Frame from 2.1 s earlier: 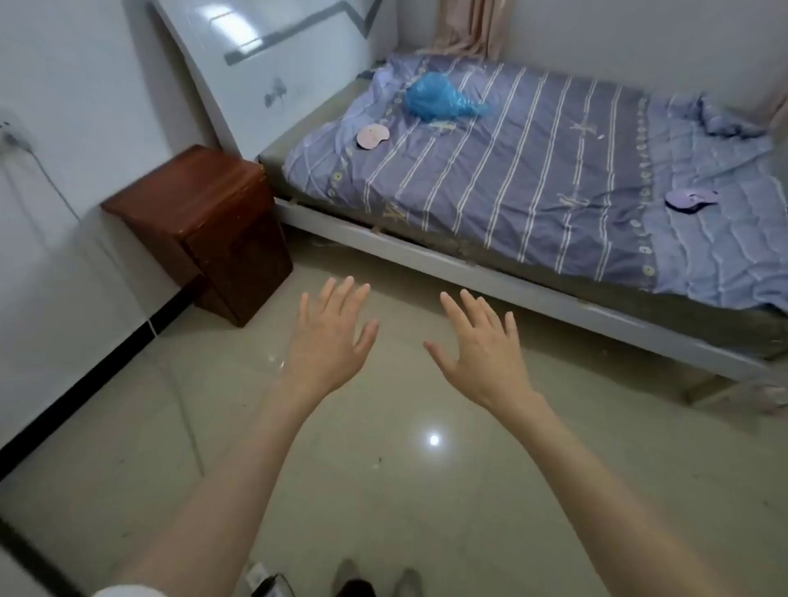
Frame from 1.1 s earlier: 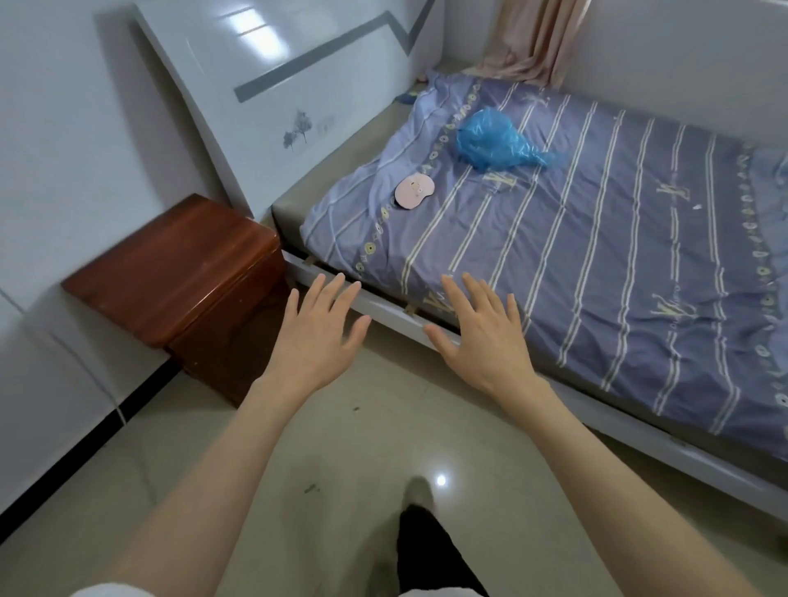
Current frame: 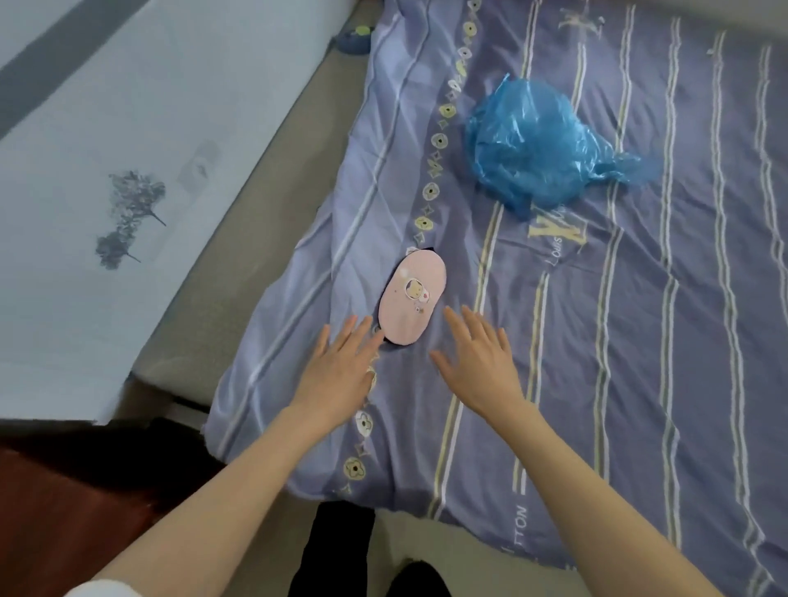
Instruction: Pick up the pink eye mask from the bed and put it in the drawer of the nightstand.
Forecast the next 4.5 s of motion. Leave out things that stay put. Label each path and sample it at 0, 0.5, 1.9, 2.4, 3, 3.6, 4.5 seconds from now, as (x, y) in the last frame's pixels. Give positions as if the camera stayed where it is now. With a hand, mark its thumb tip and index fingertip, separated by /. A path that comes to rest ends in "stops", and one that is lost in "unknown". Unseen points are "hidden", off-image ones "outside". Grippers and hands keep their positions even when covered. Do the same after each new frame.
pink eye mask: (412, 295) (415, 286) (407, 325) (303, 401) outside outside outside
left hand: (370, 364)/(380, 322) (389, 321)/(405, 312) (397, 308)/(401, 302) (273, 407)/(273, 398) outside outside outside
right hand: (433, 348)/(449, 303) (428, 331)/(436, 285) (423, 304)/(418, 288) (321, 386)/(317, 385) (80, 591)/(93, 577) outside outside

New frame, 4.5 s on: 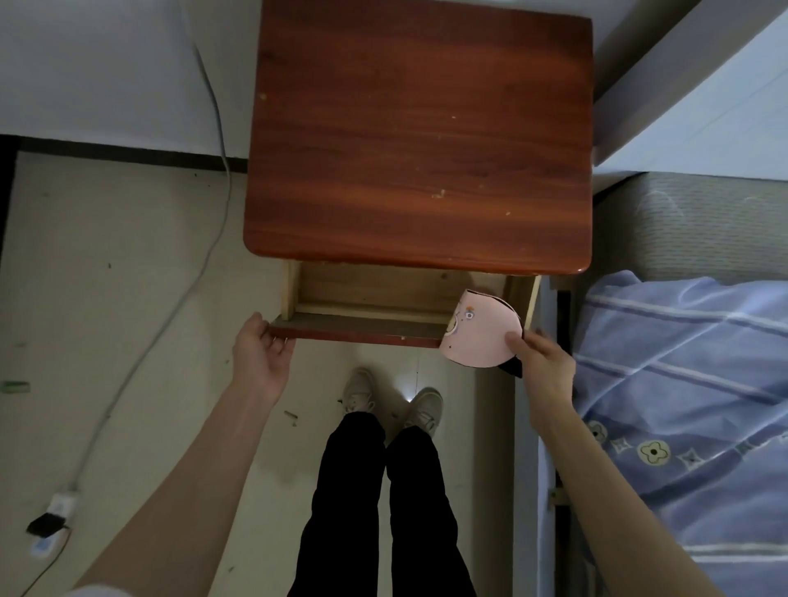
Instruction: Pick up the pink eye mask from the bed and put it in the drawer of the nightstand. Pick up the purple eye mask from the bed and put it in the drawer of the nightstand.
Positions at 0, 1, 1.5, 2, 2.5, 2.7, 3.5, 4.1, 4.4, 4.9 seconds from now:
pink eye mask: (480, 330) (335, 282) (338, 289) stops
wooden nightstand drawer: (400, 314) (409, 316) (411, 313) (415, 320) stops
left hand: (265, 312)/(276, 314) (269, 313)/(280, 320) (280, 323)/(299, 324) (383, 368)/(377, 308) outside outside outside outside outside outside
right hand: (508, 336)/(508, 332) (365, 281)/(375, 286) (440, 363)/(450, 326) (506, 421)/(534, 371) outside unknown

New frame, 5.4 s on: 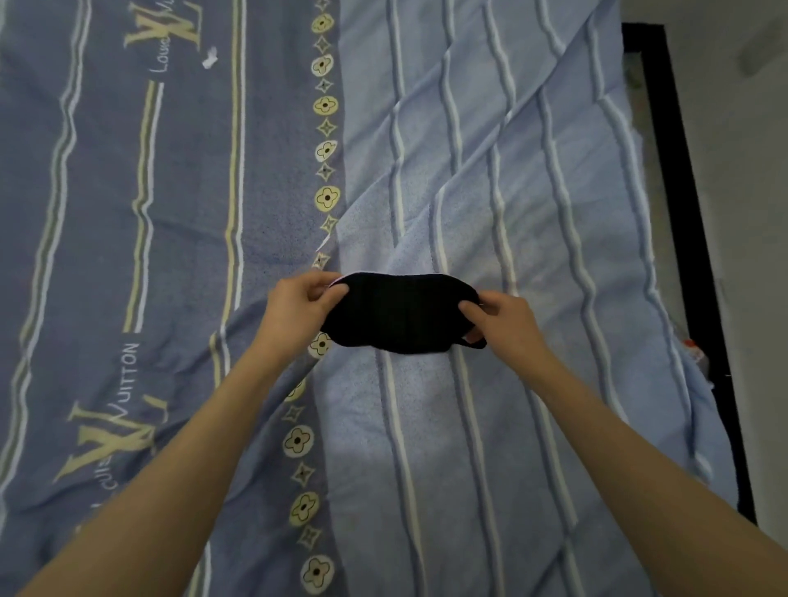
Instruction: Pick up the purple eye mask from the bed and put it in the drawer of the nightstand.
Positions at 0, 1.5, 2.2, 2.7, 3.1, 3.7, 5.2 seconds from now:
purple eye mask: (401, 311) (418, 321) (386, 408) outside hidden hidden outside
left hand: (347, 286)/(349, 274) (403, 337)/(394, 307) (370, 402)/(359, 351) outside unknown
right hand: (461, 300)/(457, 313) (428, 316)/(422, 338) (411, 398)/(410, 393) outside unknown

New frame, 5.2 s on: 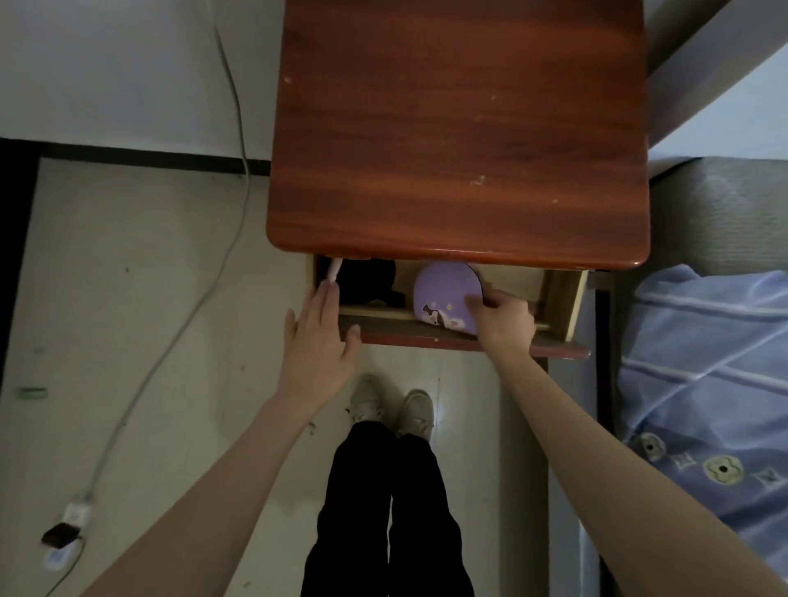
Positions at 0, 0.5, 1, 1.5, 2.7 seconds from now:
purple eye mask: (447, 297) (427, 285) (427, 287) (427, 287) hidden
wooden nightstand drawer: (446, 318) (446, 318) (446, 318) (450, 302) (452, 266)
left hand: (353, 324)/(330, 280) (402, 326)/(370, 290) (382, 342)/(364, 295) (378, 316)/(365, 293) (375, 260)/(361, 210)
right hand: (468, 295)/(466, 304) (442, 291)/(459, 287) (462, 370)/(475, 309) (487, 323)/(504, 258) (491, 271)/(516, 215)

